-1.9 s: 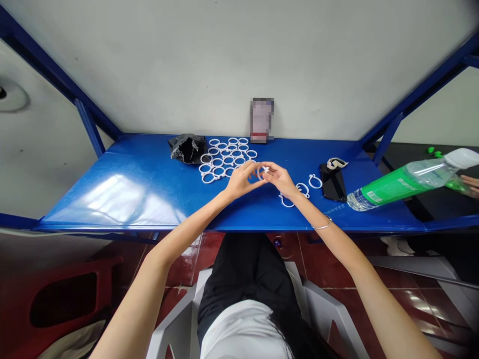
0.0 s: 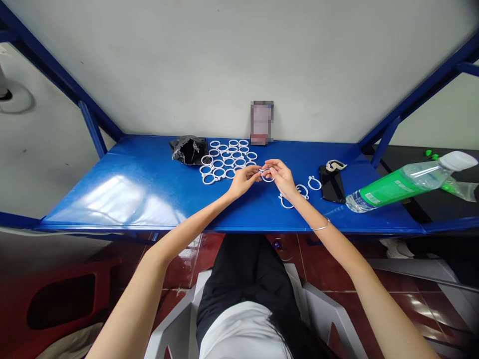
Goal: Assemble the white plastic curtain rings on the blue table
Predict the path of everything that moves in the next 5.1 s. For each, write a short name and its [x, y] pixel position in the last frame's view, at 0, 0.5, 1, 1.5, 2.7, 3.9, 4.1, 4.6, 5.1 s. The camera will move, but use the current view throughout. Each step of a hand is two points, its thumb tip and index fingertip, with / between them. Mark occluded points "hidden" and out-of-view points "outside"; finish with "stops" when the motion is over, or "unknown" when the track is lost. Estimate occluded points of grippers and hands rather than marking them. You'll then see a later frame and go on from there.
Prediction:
left hand: [263, 173]/[262, 169] [263, 173]/[261, 170] [263, 171]/[259, 171] [262, 172]/[261, 170] [257, 173]/[256, 175] [256, 172]/[254, 177] [257, 172]/[255, 175] [259, 173]/[256, 175] [257, 170]/[257, 171]
right hand: [269, 166]/[265, 163] [266, 169]/[264, 163] [260, 176]/[258, 163] stops

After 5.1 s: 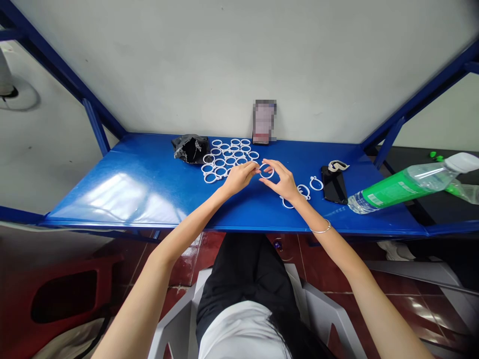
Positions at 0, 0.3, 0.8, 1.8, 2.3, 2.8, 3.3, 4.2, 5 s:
white plastic curtain ring: [267, 172] [268, 170] [268, 169] [258, 172] stops
left hand: [259, 169]/[259, 170] [262, 169]/[261, 167] [265, 170]/[262, 174] [268, 177]/[262, 167] [262, 175]/[261, 164] [262, 175]/[261, 163] [262, 176]/[261, 160] [265, 178]/[261, 175] [264, 177]/[263, 171]
right hand: [260, 178]/[260, 160] [261, 176]/[262, 161] [260, 177]/[264, 162] [265, 171]/[264, 171] stops

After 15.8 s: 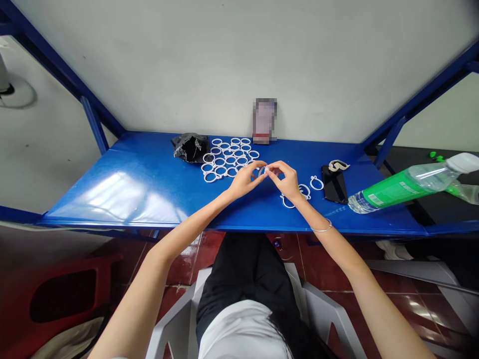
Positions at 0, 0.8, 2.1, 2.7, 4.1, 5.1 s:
right hand: [266, 171]/[266, 171] [264, 176]/[263, 164] [264, 177]/[261, 160] [263, 174]/[263, 160] [263, 176]/[261, 163] [263, 177]/[262, 166]

